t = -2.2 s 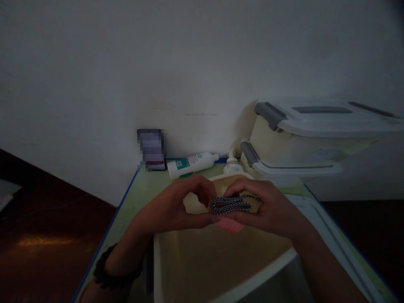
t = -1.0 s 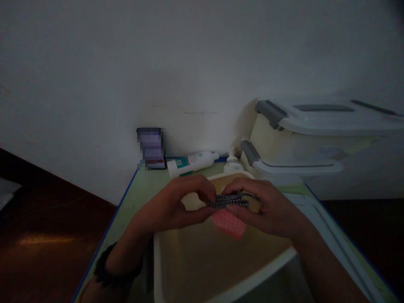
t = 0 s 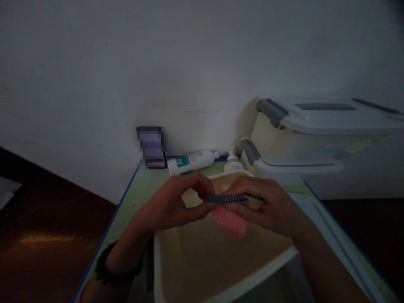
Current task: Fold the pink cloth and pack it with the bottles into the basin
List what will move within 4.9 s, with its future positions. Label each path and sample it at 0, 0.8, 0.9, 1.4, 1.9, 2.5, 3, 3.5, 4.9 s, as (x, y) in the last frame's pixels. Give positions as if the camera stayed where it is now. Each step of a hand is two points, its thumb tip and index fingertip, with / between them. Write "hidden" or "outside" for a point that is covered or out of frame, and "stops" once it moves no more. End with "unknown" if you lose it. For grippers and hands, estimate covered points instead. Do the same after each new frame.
pink cloth with checkered trim: (229, 215) (223, 193) (223, 195) (221, 187) (205, 197) (194, 253) (181, 246) (183, 245) (173, 244)
cream plastic basin: (221, 241) (221, 241) (221, 241) (221, 241) (221, 241) (221, 242) (219, 243) (220, 247) (220, 249)
left hand: (212, 206)/(212, 199) (213, 209)/(214, 202) (215, 213)/(214, 204) (215, 207)/(209, 194) (190, 210)/(188, 192) (185, 192)/(193, 193) (185, 193)/(194, 190) (188, 192)/(197, 190) (189, 192)/(196, 189)
right hand: (228, 208)/(225, 203) (241, 176)/(241, 167) (241, 176)/(240, 167) (239, 194)/(236, 175) (232, 189)/(229, 182) (210, 213)/(208, 213) (193, 235)/(192, 235) (201, 234)/(203, 242) (186, 261)/(178, 223)

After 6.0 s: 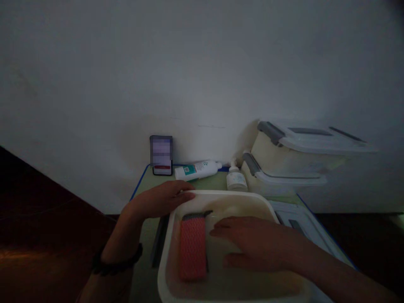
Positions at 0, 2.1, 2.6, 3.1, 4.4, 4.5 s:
clear pump bottle: (236, 178) (227, 176) (229, 177) (230, 178) (275, 219) (271, 225)
cream plastic basin: (226, 248) (249, 224) stops
left hand: (195, 193)/(195, 198) (196, 204)/(193, 207) (198, 203)/(195, 204) (196, 205)/(191, 205) (249, 204)/(245, 190) (254, 201)/(241, 192)

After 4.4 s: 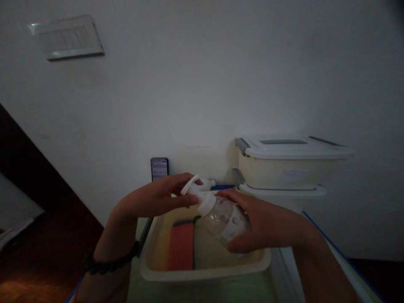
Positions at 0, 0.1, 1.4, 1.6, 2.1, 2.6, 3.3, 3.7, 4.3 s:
clear pump bottle: (222, 218) (220, 225) (215, 220) (218, 221) (220, 222) (221, 216) (217, 210) (217, 211) (216, 215)
left hand: (199, 203)/(204, 194) (203, 201)/(202, 196) (209, 182)/(203, 191) (213, 190)/(208, 180) (213, 215)/(215, 175) (214, 213)/(215, 177) (216, 211)/(215, 192) (218, 212)/(216, 193) (218, 203)/(209, 203)
right hand: (231, 252)/(212, 198) (231, 258)/(208, 204) (215, 241)/(207, 211) (218, 241)/(205, 208) (225, 243)/(202, 198) (218, 240)/(203, 202) (221, 243)/(207, 204) (220, 244)/(204, 206) (212, 231)/(202, 203)

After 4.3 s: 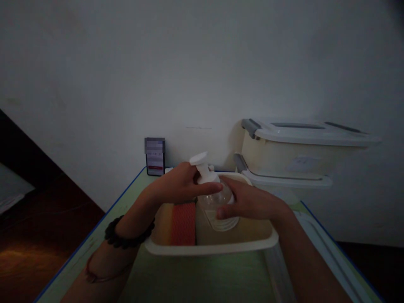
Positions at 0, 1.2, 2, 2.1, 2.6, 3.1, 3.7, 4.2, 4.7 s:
clear pump bottle: (217, 200) (213, 215) (206, 215) (206, 216) (208, 217) (218, 213) (213, 220) (214, 230) (212, 218)
left hand: (222, 188)/(210, 187) (207, 174)/(212, 173) (213, 182)/(212, 175) (213, 184)/(212, 178) (205, 189)/(205, 177) (193, 179)/(194, 176) (191, 178)/(194, 177) (190, 183)/(195, 183) (189, 183)/(195, 181)
right hand: (212, 217)/(201, 187) (206, 220)/(215, 209) (213, 184)/(209, 179) (213, 184)/(211, 181) (213, 182)/(209, 183) (205, 187)/(206, 183) (196, 181)/(204, 184) (194, 222)/(204, 212) (197, 195)/(206, 204)

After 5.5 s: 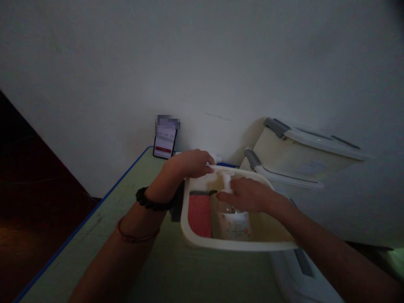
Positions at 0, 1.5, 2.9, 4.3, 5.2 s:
clear pump bottle: (232, 215) (245, 209) (230, 199) (234, 210) (234, 210)
white bottle with teal label: (214, 158) (214, 158) (214, 158) (199, 160) (273, 146)
cream plastic basin: (234, 211) (241, 208) (234, 207) (249, 213) (249, 213)
left hand: (211, 171)/(212, 172) (220, 168)/(214, 171) (215, 168)/(217, 169) (193, 162)/(192, 157) (264, 179)/(255, 139)
right hand: (217, 193)/(228, 197) (240, 214)/(238, 201) (236, 211)/(227, 188) (242, 177)/(237, 173) (276, 160)/(264, 144)

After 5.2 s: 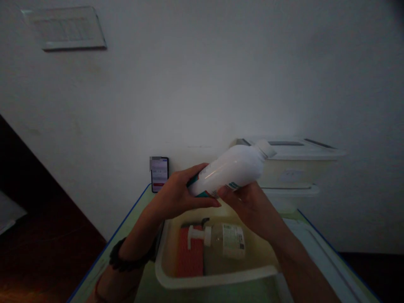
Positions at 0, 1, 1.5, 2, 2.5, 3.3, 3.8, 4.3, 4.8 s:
white bottle with teal label: (230, 171) (210, 246) (213, 246) (205, 244) (229, 201) (202, 169) (155, 160) (180, 178) (181, 177)
left hand: (221, 205)/(215, 168) (188, 202)/(191, 196) (184, 244)/(195, 231) (187, 248)/(194, 231) (204, 215)/(210, 180) (213, 191)/(199, 165) (168, 172)/(152, 155) (186, 187)/(176, 171) (184, 189)/(181, 176)
right hand: (218, 189)/(220, 172) (219, 252)/(211, 218) (230, 255)/(220, 235) (208, 272)/(203, 238) (223, 225)/(222, 182) (223, 193)/(220, 167) (214, 241)/(208, 224) (217, 243)/(211, 226) (219, 244)/(212, 221)

